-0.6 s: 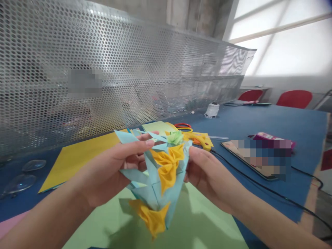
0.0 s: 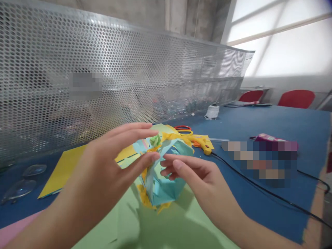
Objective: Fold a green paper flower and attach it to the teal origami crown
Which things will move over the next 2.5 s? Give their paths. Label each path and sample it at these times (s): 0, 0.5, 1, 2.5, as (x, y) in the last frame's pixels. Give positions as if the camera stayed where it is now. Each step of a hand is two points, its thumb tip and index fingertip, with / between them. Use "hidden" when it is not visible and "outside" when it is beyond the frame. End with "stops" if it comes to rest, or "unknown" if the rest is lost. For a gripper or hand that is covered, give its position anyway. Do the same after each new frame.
teal origami crown with yellow flowers: (162, 169) (162, 177) (166, 180) (175, 175)
small green paper flower: (155, 141) (161, 153) (160, 163) (159, 161)
left hand: (158, 147)/(156, 134) (165, 165)/(163, 147) (164, 161)/(161, 154) (159, 162)/(160, 155)
right hand: (170, 160)/(163, 159) (171, 162)/(160, 167) (170, 175)/(185, 198) (178, 179)/(160, 159)

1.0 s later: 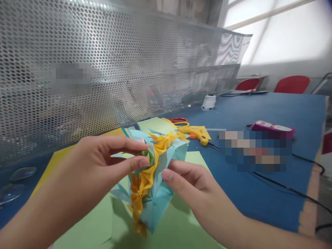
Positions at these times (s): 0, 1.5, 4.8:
teal origami crown with yellow flowers: (155, 176) (162, 172) hidden
left hand: (153, 156)/(150, 148) (148, 157)/(149, 149) (152, 158)/(154, 155)
right hand: (158, 171)/(177, 194) (166, 176)/(145, 153) unknown

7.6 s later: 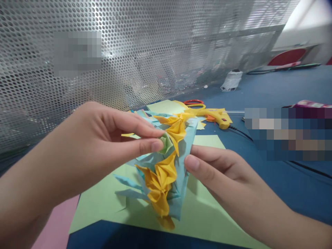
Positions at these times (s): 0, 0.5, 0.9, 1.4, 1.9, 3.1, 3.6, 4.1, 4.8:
teal origami crown with yellow flowers: (162, 166) (162, 166) (162, 167) (162, 167) (162, 166) (163, 165) (161, 129) (152, 134) (147, 153)
small green paper flower: (165, 144) (165, 145) (166, 146) (166, 145) (165, 145) (166, 140) (181, 137) (198, 144) (176, 139)
left hand: (161, 143)/(168, 140) (160, 144)/(165, 141) (162, 145)/(167, 142) (165, 145)/(163, 143) (164, 143)/(167, 144) (166, 145)/(169, 128) unknown
right hand: (166, 166)/(153, 160) (176, 156)/(191, 192) (177, 157)/(201, 183) (178, 156)/(200, 186) (179, 154)/(167, 176) (179, 151)/(187, 177) (193, 140)/(177, 131) (188, 136)/(178, 126) (181, 139)/(170, 137)

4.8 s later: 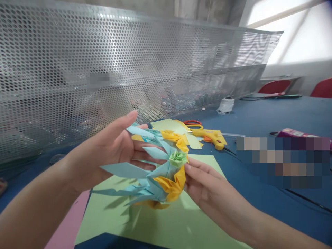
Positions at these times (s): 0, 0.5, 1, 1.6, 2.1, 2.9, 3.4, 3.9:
teal origami crown with yellow flowers: (156, 168) (159, 171) (162, 157) (155, 149) (152, 155) (151, 155) (148, 154) (133, 139)
small green paper flower: (178, 158) (183, 173) (187, 152) (179, 163) (182, 158) (183, 157) (183, 156) (155, 134)
left hand: (143, 113)/(168, 141) (145, 114)/(174, 150) (120, 105)/(121, 108) (125, 139)/(125, 142) unknown
right hand: (182, 159)/(173, 157) (188, 157)/(170, 157) (197, 144)/(185, 154) (189, 155)/(184, 157) (190, 151)/(183, 158) (188, 154)/(186, 167) (187, 157)/(183, 159) (182, 150)/(172, 153)

